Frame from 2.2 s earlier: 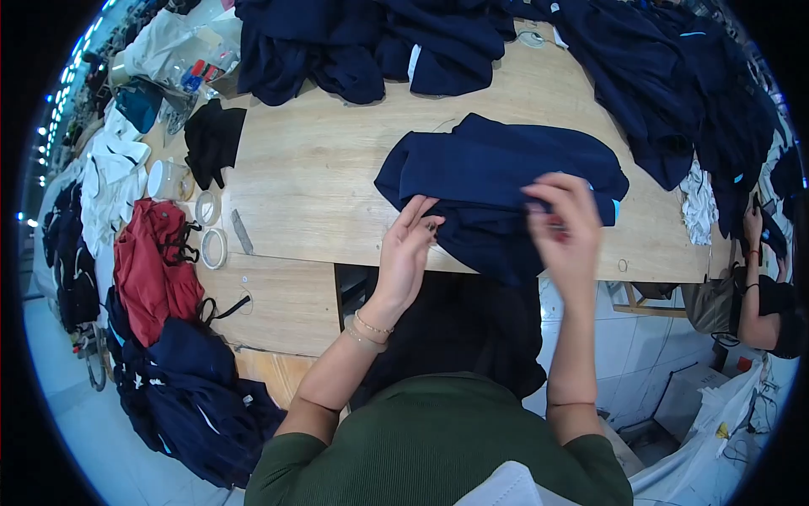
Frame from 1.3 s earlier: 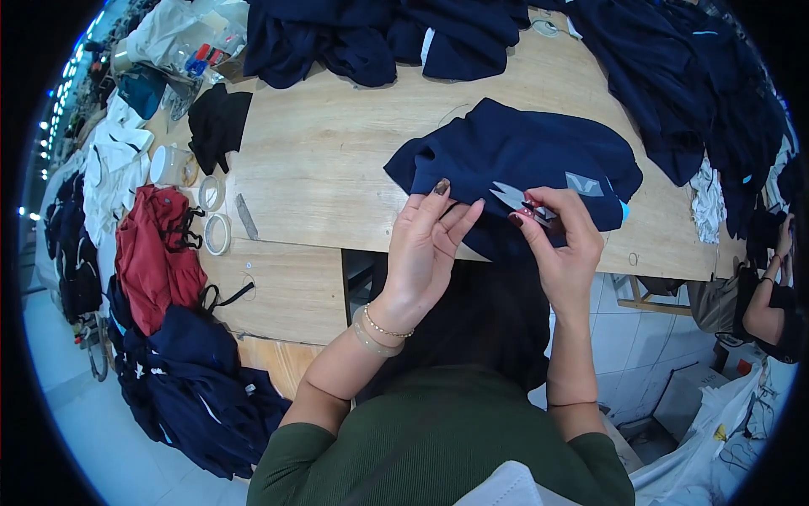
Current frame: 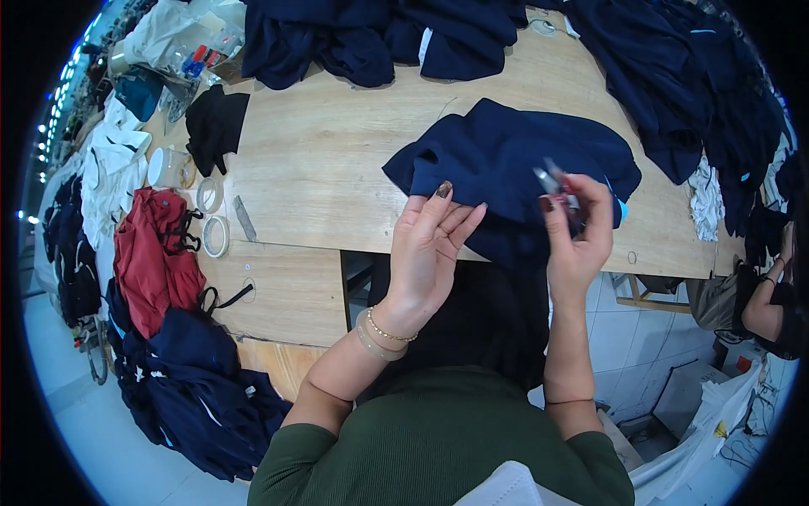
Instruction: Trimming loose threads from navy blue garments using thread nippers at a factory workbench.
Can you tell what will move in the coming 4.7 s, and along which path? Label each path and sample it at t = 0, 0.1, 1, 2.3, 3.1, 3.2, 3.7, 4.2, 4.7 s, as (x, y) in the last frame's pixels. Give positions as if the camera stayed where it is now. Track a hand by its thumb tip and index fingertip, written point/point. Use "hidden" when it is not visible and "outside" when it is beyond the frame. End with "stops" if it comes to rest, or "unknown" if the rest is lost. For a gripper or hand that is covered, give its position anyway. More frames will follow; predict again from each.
red-handled thread nippers: (557, 190) (606, 203) (551, 168) (526, 189) (536, 190) (529, 192) (509, 217) (518, 192) (590, 175)
left hand: (441, 192)/(452, 190) (440, 202)/(451, 186) (436, 191)/(447, 193) (464, 191)/(450, 144) (464, 195)/(451, 147) (463, 197)/(451, 149) (461, 194)/(452, 152) (450, 190)/(445, 151) (443, 193)/(442, 157)
right hand: (546, 199)/(567, 181) (589, 195)/(609, 183) (516, 163)/(522, 163) (517, 201)/(530, 175) (532, 199)/(538, 178) (530, 201)/(534, 179) (481, 207)/(475, 182) (505, 210)/(515, 175) (581, 165)/(579, 149)

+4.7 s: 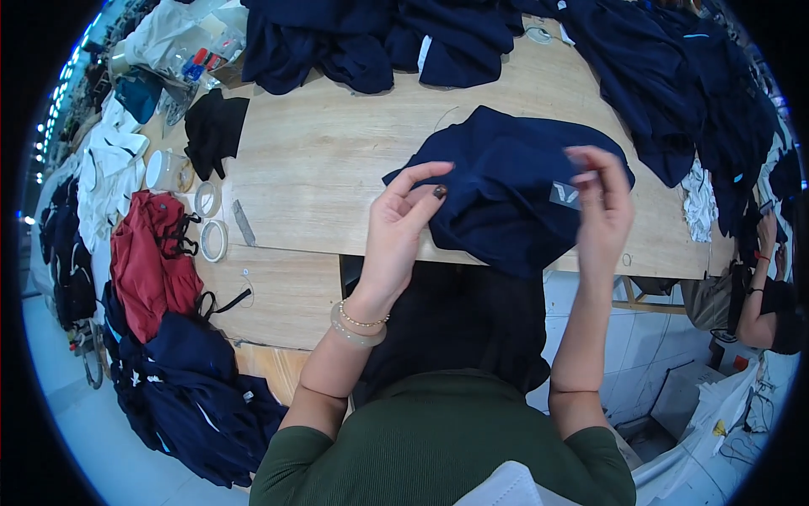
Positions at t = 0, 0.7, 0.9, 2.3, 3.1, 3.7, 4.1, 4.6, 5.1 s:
navy track pants with light blue trim: (512, 180) (515, 181) (518, 180) (509, 100) (481, 143) (462, 152) (472, 151) (486, 153) (487, 156)
red-handled thread nippers: (587, 178) (647, 232) (645, 227) (717, 156) (580, 189) (624, 173) (624, 186) (626, 203) (594, 225)
left hand: (444, 197)/(443, 162) (353, 207)/(354, 164) (368, 203)/(374, 174) outside (287, 156)/(287, 153) (272, 151)/(269, 153) (556, 222)/(568, 194) (559, 191)/(562, 194) (560, 192)/(562, 195)
right hand: (578, 169)/(576, 154) (625, 212)/(622, 220) (626, 209)/(617, 214) (701, 134)/(691, 134) (576, 189)/(581, 182) (606, 166)/(602, 170) (605, 181)/(601, 180) (623, 197)/(618, 196) (590, 230)/(604, 232)

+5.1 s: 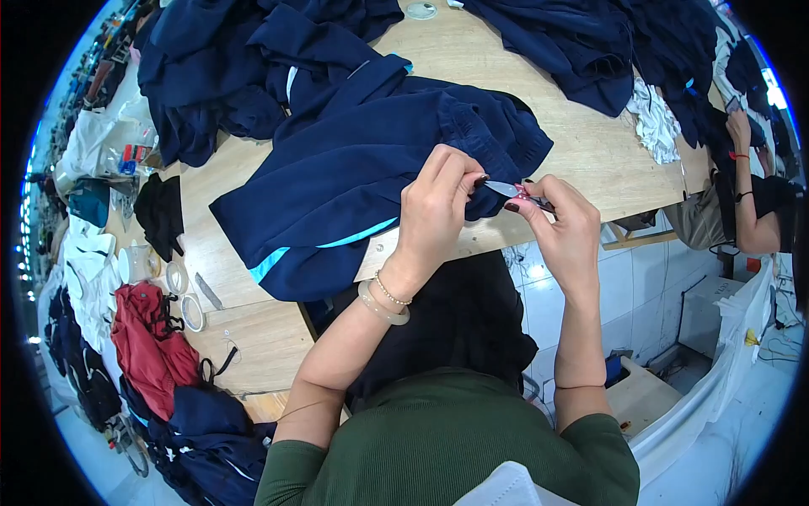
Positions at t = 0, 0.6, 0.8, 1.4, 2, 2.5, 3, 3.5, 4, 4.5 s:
red-handled thread nippers: (518, 194) (517, 195) (580, 179) (530, 156) (485, 138) (478, 144) (476, 143) (480, 142) (478, 133) (442, 170)
left hand: (469, 171)/(471, 174) (473, 177)/(472, 177) (381, 188)/(390, 189) (359, 243)/(301, 186) (412, 205)/(410, 177) outside outside (418, 187)/(424, 177) (409, 178)/(409, 176) (406, 174)/(406, 174)
right hand: (515, 200)/(533, 197) (513, 202)/(530, 197) (545, 173)/(561, 172) (540, 163)/(539, 165) (471, 144)/(459, 149) (464, 150)/(454, 158) (463, 147)/(452, 155) (467, 147)/(453, 153) (470, 138)/(463, 141) (446, 175)/(446, 160)

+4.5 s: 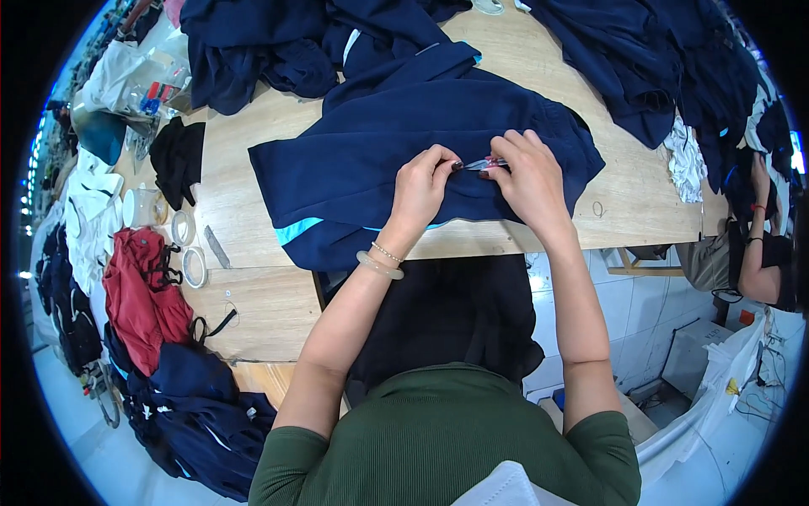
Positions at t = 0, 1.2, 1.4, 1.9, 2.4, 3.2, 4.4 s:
navy track pants with light blue trim: (423, 139) (414, 158) (400, 161) (385, 167) (441, 151) (459, 137) (452, 142)
red-handled thread nippers: (490, 164) hidden hidden hidden (631, 88) (477, 221) (492, 207)
left hand: (451, 161)/(451, 162) (268, 210)/(275, 212) (283, 219)/(284, 216) (289, 183)/(295, 184) (392, 249)/(380, 237) (372, 204)/(401, 170) (371, 209)/(404, 194)
right hand: (493, 171)/(497, 155) (576, 162)/(574, 165) (572, 162)/(567, 163) (429, 169)/(420, 159) (584, 71)/(583, 79) (471, 201)/(471, 176) (477, 222)/(501, 190)

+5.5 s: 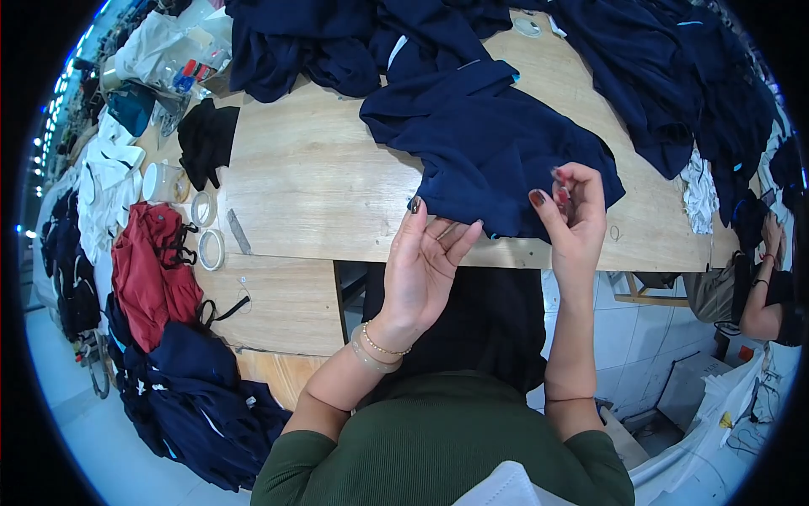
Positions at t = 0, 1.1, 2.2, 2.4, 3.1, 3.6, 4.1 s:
red-handled thread nippers: (562, 197) (515, 230) stops
right hand: (542, 190)/(546, 186) (521, 236)/(515, 237) (515, 236)/(510, 234) stops

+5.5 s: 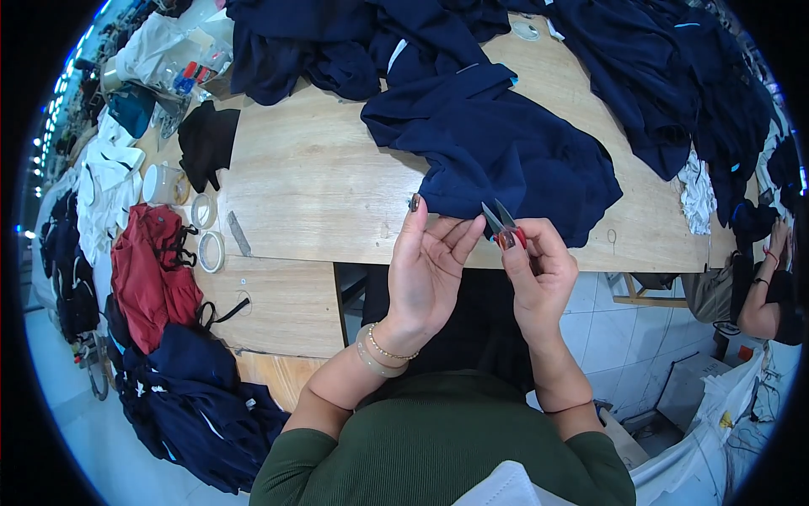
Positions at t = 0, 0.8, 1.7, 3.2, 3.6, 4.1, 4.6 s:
red-handled thread nippers: (504, 229) (505, 230) (508, 232) (506, 230) (514, 233) (547, 200) (523, 209)
right hand: (503, 238)/(506, 236) (504, 239)/(507, 236) (507, 240)/(510, 236) (504, 236)/(506, 234) (515, 241)/(513, 236) (542, 211)/(552, 187) (528, 220)/(532, 193)

